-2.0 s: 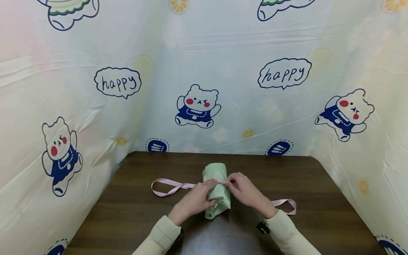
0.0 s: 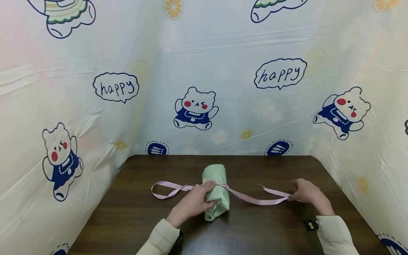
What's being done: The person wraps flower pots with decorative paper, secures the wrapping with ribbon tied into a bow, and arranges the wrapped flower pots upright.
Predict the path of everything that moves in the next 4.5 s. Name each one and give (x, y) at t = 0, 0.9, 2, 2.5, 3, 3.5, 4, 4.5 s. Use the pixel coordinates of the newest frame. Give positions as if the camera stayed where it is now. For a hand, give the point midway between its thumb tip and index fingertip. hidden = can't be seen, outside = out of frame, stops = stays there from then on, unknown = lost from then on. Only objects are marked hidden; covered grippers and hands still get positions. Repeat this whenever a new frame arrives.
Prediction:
pink ribbon: (223, 186) (221, 184) (219, 183) (219, 183) (217, 183) stops
left hand: (211, 194) (211, 192) (208, 192) (207, 189) (202, 190) (197, 190) (193, 190) (187, 190)
right hand: (283, 191) (220, 189) (221, 193) (224, 188) (222, 190) (222, 191) (222, 191) (225, 189)

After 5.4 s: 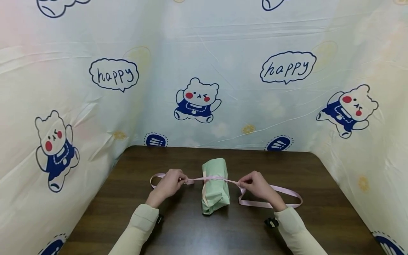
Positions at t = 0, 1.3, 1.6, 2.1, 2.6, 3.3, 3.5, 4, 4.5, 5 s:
left hand: (181, 182) (186, 172) (194, 164) (205, 162) (207, 163) (208, 164) (209, 165) (207, 163) (206, 168) (209, 171)
right hand: (233, 185) (232, 187) (230, 186) (228, 184) (227, 170) (214, 155) (211, 153) (200, 165) (208, 177) (209, 174)

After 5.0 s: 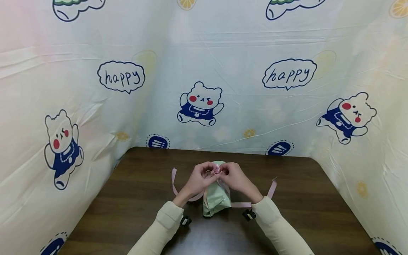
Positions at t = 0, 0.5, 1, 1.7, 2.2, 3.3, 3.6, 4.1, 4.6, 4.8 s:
pink ribbon: (217, 171) (216, 173) (217, 172) (218, 174) (217, 175) (217, 181) stops
left hand: (212, 173) (211, 169) (210, 168) (202, 166) (191, 168) (181, 182) (180, 183) (182, 183) (195, 181) (198, 186)
right hand: (212, 176) (216, 175) (214, 175) (223, 172) (228, 176) (235, 188) (236, 189) (234, 193) (229, 182) (225, 189)

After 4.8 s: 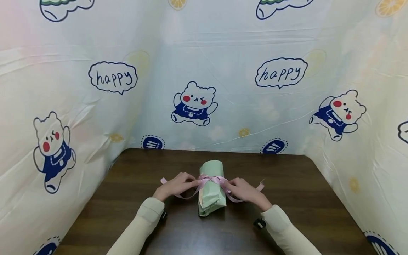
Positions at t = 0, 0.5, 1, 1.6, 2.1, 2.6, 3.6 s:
flower pot wrapped in green paper: (212, 188) (212, 188) (213, 186) (216, 174) (217, 165) (218, 168) hidden
left hand: (193, 186) (194, 190) (197, 190) (202, 181) (205, 175) (206, 175) unknown
right hand: (220, 188) (215, 190) (217, 190) (217, 182) (216, 172) (216, 174) unknown

